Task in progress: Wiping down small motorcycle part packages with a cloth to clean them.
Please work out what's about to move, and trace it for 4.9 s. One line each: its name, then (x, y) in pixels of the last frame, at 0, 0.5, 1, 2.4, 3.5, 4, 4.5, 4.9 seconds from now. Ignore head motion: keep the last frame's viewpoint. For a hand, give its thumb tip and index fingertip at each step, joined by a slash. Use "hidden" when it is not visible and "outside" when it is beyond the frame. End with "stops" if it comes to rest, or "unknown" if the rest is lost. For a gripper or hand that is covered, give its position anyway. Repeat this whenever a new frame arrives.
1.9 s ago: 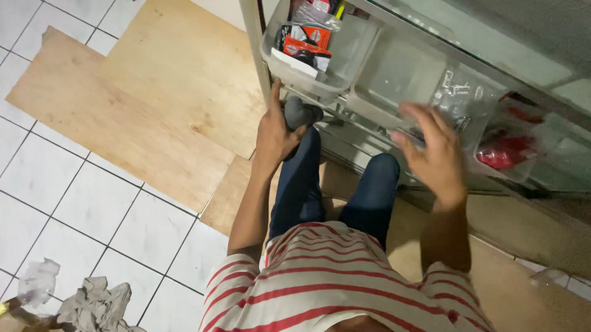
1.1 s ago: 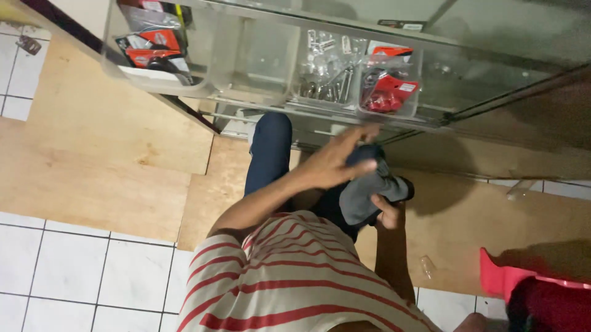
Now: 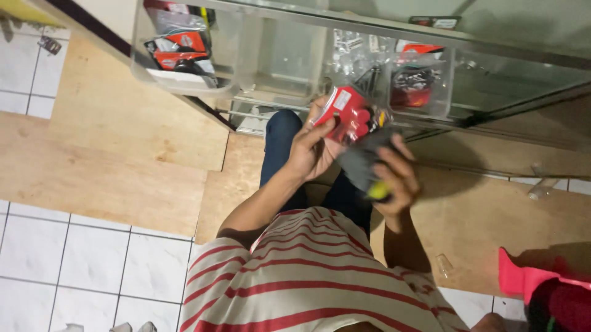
grey cloth with black and yellow patch: (368, 162) (350, 169) (361, 159) (350, 145) (337, 136) (361, 148) (321, 180) (326, 144)
red blister pack with three red caps: (352, 115) (328, 129) (327, 133) (308, 127) (315, 135) (311, 126) (308, 122) (301, 116)
left hand: (329, 122)/(331, 105) (314, 132)/(320, 111) (309, 128)/(322, 120) (300, 128)/(307, 98) (299, 131)/(321, 107) (276, 128)/(311, 91) (289, 123)/(310, 88) (302, 124)/(319, 105)
right hand: (370, 169)/(380, 160) (356, 186)/(353, 182) (366, 173)/(368, 161) (350, 155)/(359, 147) (347, 152)/(344, 123) (362, 179)/(364, 141) (339, 191)/(326, 170) (323, 183)/(321, 150)

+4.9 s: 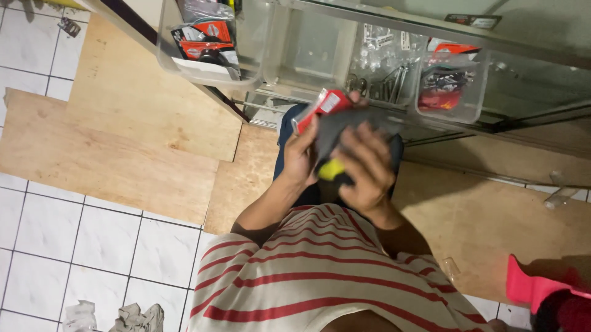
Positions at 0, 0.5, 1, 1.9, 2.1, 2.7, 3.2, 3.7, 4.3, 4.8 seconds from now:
grey cloth with black and yellow patch: (344, 140) (396, 134) (409, 143) (371, 157) (348, 182) (352, 194) (339, 158) (339, 156) (377, 149) (407, 158)
red blister pack with three red caps: (322, 111) (338, 125) (337, 122) (350, 123) (344, 118) (347, 122) (349, 116) (356, 113) (333, 132) (330, 118)
left hand: (319, 118)/(337, 100) (319, 118)/(342, 95) (324, 129)/(336, 102) (339, 123)/(343, 100) (329, 114)/(332, 90) (337, 123)/(337, 86) (309, 113)/(348, 93) (311, 124)/(354, 100) (334, 137)/(341, 123) (329, 120)/(337, 87)
right hand: (339, 180)/(338, 146) (396, 150)/(413, 126) (405, 160)/(418, 136) (372, 187)/(379, 156) (362, 207)/(355, 178) (375, 208)/(359, 175) (345, 179)/(331, 160) (350, 179)/(342, 154) (389, 164)/(389, 145) (407, 169)/(417, 154)

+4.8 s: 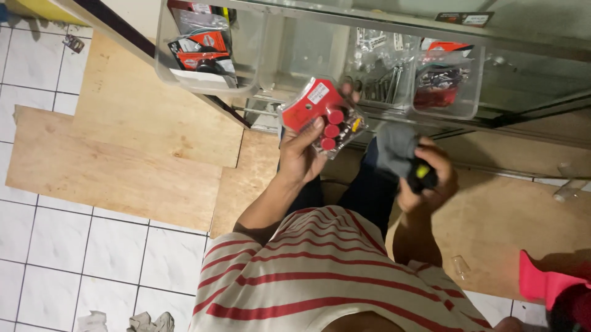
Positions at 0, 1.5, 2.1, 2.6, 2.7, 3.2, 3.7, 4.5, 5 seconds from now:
grey cloth with black and yellow patch: (403, 155) (358, 155) (361, 145) (353, 134) (333, 156) (373, 131) (399, 142) (371, 141) (395, 137)
red blister pack with three red caps: (322, 117) (328, 112) (325, 116) (333, 118) (334, 114) (339, 131) (350, 130) (332, 129) (333, 110)
left hand: (321, 119)/(328, 87) (331, 115)/(342, 86) (306, 125)/(339, 90) (301, 139)/(333, 97) (292, 128)/(330, 90) (305, 133)/(340, 129) (309, 123)/(346, 117) (337, 130)/(343, 122) (326, 105)/(339, 83)
right hand: (402, 165)/(412, 150) (353, 166)/(359, 162) (364, 166)/(356, 145) (368, 161)/(356, 128) (352, 177)/(336, 149) (380, 139)/(381, 117) (394, 174)/(394, 140) (380, 148)/(378, 134) (399, 155)/(408, 134)

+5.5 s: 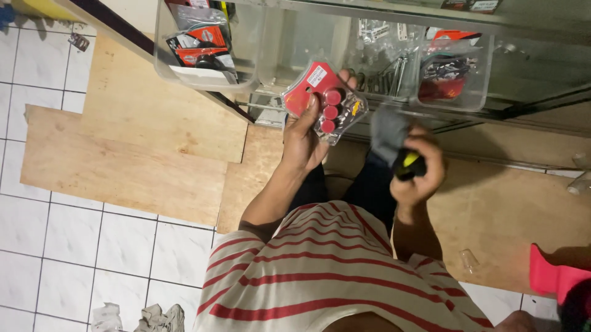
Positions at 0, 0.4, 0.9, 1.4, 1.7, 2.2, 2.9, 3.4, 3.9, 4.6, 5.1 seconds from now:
grey cloth with black and yellow patch: (395, 142) (339, 169) (343, 158) (361, 144) (372, 172) (350, 163) (368, 159) (366, 131) (391, 124) (390, 136) (383, 146)
red blister pack with three red caps: (325, 102) (316, 97) (319, 99) (329, 108) (331, 103) (324, 102) (337, 118) (339, 124) (348, 129) (344, 138) (333, 128)
left hand: (313, 96)/(330, 71) (306, 91)/(326, 68) (312, 96)/(326, 69) (306, 101)/(349, 82) (281, 97)/(332, 69) (266, 98)/(319, 61) (294, 115)/(344, 87) (301, 115)/(341, 108) (305, 124)/(350, 100) (340, 158)/(357, 117) (335, 124)/(341, 106)
right hand: (397, 173)/(401, 143) (348, 175)/(349, 163) (349, 170)/(347, 154) (364, 156)/(365, 137) (396, 193)/(387, 164) (358, 173)/(356, 155) (378, 173)/(376, 146) (373, 140)/(375, 113) (396, 129)/(403, 106) (394, 140)/(395, 126) (396, 150)/(395, 136)

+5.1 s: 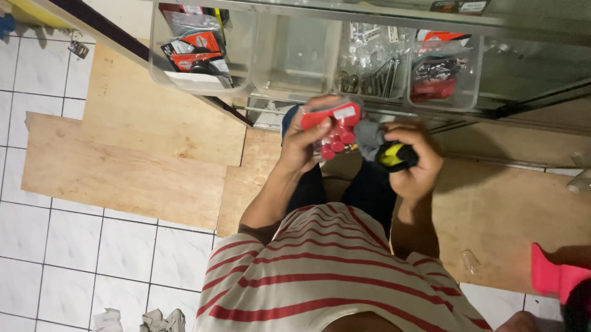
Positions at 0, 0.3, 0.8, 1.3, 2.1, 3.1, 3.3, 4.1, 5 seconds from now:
grey cloth with black and yellow patch: (382, 145) (398, 153) (337, 189) (344, 167) (349, 135) (350, 178) (380, 128) (373, 163) (357, 144)
red blister pack with three red caps: (331, 127) (325, 116) (322, 111) (319, 108) (330, 161) (332, 114) (339, 123) (327, 121) (337, 123)
left hand: (334, 124)/(339, 105) (317, 106)/(325, 79) (296, 101)/(300, 67) (259, 112)/(308, 71) (325, 146)/(352, 100) (289, 90)/(328, 65) (294, 104)/(338, 77) (312, 117)/(339, 77) (312, 108)/(359, 102)
right hand: (395, 149)/(394, 134) (400, 155)/(399, 143) (355, 187)/(348, 172) (356, 169)/(356, 155) (345, 157)/(356, 146) (364, 187)/(360, 166) (386, 154)/(393, 120) (378, 190)/(370, 158) (354, 176)/(356, 156)

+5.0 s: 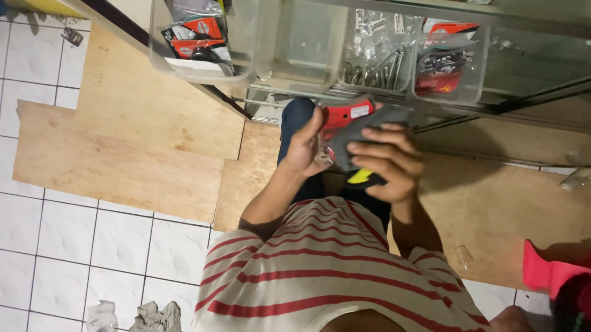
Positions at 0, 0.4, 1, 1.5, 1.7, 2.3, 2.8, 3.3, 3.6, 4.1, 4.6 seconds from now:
grey cloth with black and yellow patch: (362, 144) (382, 158) (347, 168) (358, 158) (340, 179) (341, 178) (332, 161) (353, 152) (368, 170) (343, 179) (372, 148)
red blister pack with three red caps: (342, 122) (345, 125) (345, 124) (329, 120) (329, 120) (325, 117) (338, 112) (346, 118) (344, 130) (346, 132) (331, 130)
left hand: (317, 106)/(364, 101) (309, 106)/(364, 98) (317, 104)/(368, 102) (308, 108)/(351, 82) (302, 108)/(345, 78) (287, 103)/(338, 78) (308, 112)/(348, 89) (325, 130)/(358, 96) (313, 124)/(361, 104) (324, 131)/(363, 102) (319, 111)/(353, 101)
right hand: (357, 176)/(360, 156) (394, 208)/(384, 167) (345, 199)/(344, 182) (355, 187)/(358, 163) (341, 189)/(340, 180) (348, 181)/(346, 173) (347, 172)/(340, 147) (368, 158)/(367, 133) (378, 191)/(364, 167) (362, 181)/(350, 161) (374, 157)/(379, 141)

